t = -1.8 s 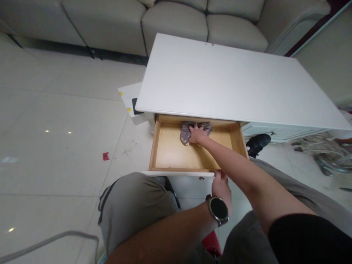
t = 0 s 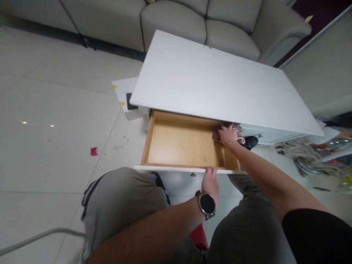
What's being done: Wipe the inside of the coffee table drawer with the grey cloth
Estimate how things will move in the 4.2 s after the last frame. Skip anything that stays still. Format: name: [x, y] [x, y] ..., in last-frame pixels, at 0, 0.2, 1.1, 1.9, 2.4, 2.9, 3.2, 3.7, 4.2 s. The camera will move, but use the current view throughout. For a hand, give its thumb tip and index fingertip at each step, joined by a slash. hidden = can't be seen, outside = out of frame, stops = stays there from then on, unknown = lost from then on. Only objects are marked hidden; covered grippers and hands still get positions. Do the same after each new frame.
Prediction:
grey patterned cloth: [228, 133] [228, 134] [230, 163] [166, 162] [206, 163] [200, 140] [198, 140] [163, 137] [168, 142]
right hand: [217, 136]/[217, 132] [214, 139]/[215, 134] [235, 163]/[233, 163] [163, 164]/[163, 163] [204, 165]/[205, 164] [203, 147]/[201, 132] [192, 148]/[195, 131] [158, 145]/[155, 134] [163, 151]/[160, 140]

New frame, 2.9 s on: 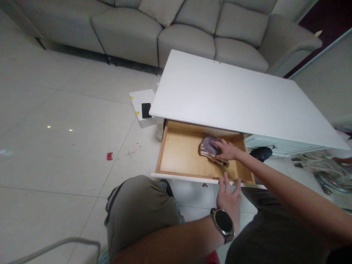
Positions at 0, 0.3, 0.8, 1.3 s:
grey patterned cloth: [212, 149] [208, 148] [175, 145] [180, 150]
left hand: [239, 199]/[240, 194] [235, 197]/[233, 190] unknown
right hand: [214, 156]/[212, 140] [203, 156]/[206, 139] [171, 153]/[168, 141] [175, 158]/[172, 148]

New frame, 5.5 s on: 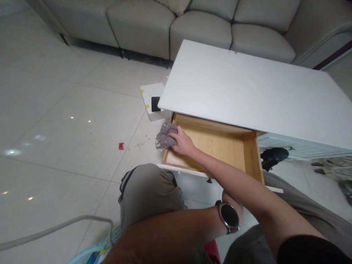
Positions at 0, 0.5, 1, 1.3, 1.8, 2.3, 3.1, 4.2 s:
grey patterned cloth: [167, 136] [193, 126] [207, 129] [247, 139] [217, 132] [201, 129] [251, 148] [245, 152]
right hand: [172, 145]/[168, 137] [193, 131]/[185, 125] [204, 131]/[199, 130] [241, 139]/[237, 138] [215, 134]/[210, 133] [198, 131]/[194, 130] [244, 158]/[244, 148] [244, 157]/[240, 149]

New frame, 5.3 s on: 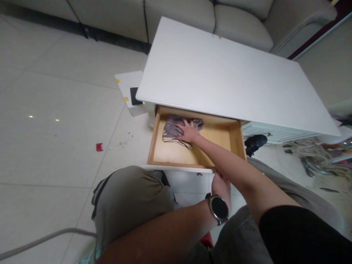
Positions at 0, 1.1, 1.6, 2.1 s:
grey patterned cloth: [178, 129] [178, 142] [170, 140] [166, 154]
right hand: [175, 139]/[175, 125] [177, 153]/[172, 138] [168, 144]/[163, 131] [167, 166]/[162, 159]

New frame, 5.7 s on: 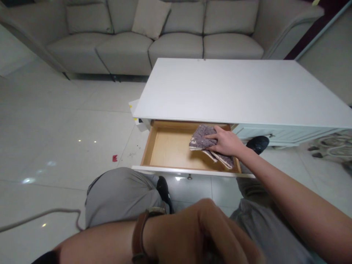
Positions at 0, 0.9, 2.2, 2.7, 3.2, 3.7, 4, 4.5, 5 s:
grey patterned cloth: [209, 143] [208, 147] [205, 151] [206, 152] [205, 152] [205, 152] stops
right hand: [206, 148]/[203, 137] [205, 150]/[203, 140] [203, 154]/[200, 144] [203, 154]/[200, 145] [202, 155]/[200, 146] stops

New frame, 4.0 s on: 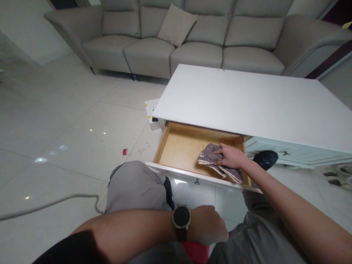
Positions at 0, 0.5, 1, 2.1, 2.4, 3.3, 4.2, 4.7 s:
grey patterned cloth: [217, 160] [217, 161] [216, 162] [226, 150] [229, 145] [217, 147] [213, 141] [214, 152]
left hand: [216, 236]/[211, 237] [222, 235]/[218, 241] [216, 241]/[211, 240] [205, 141]/[202, 141] [215, 148]/[208, 140] [199, 139]/[205, 137] [215, 145]/[208, 128] [203, 140]/[198, 136]

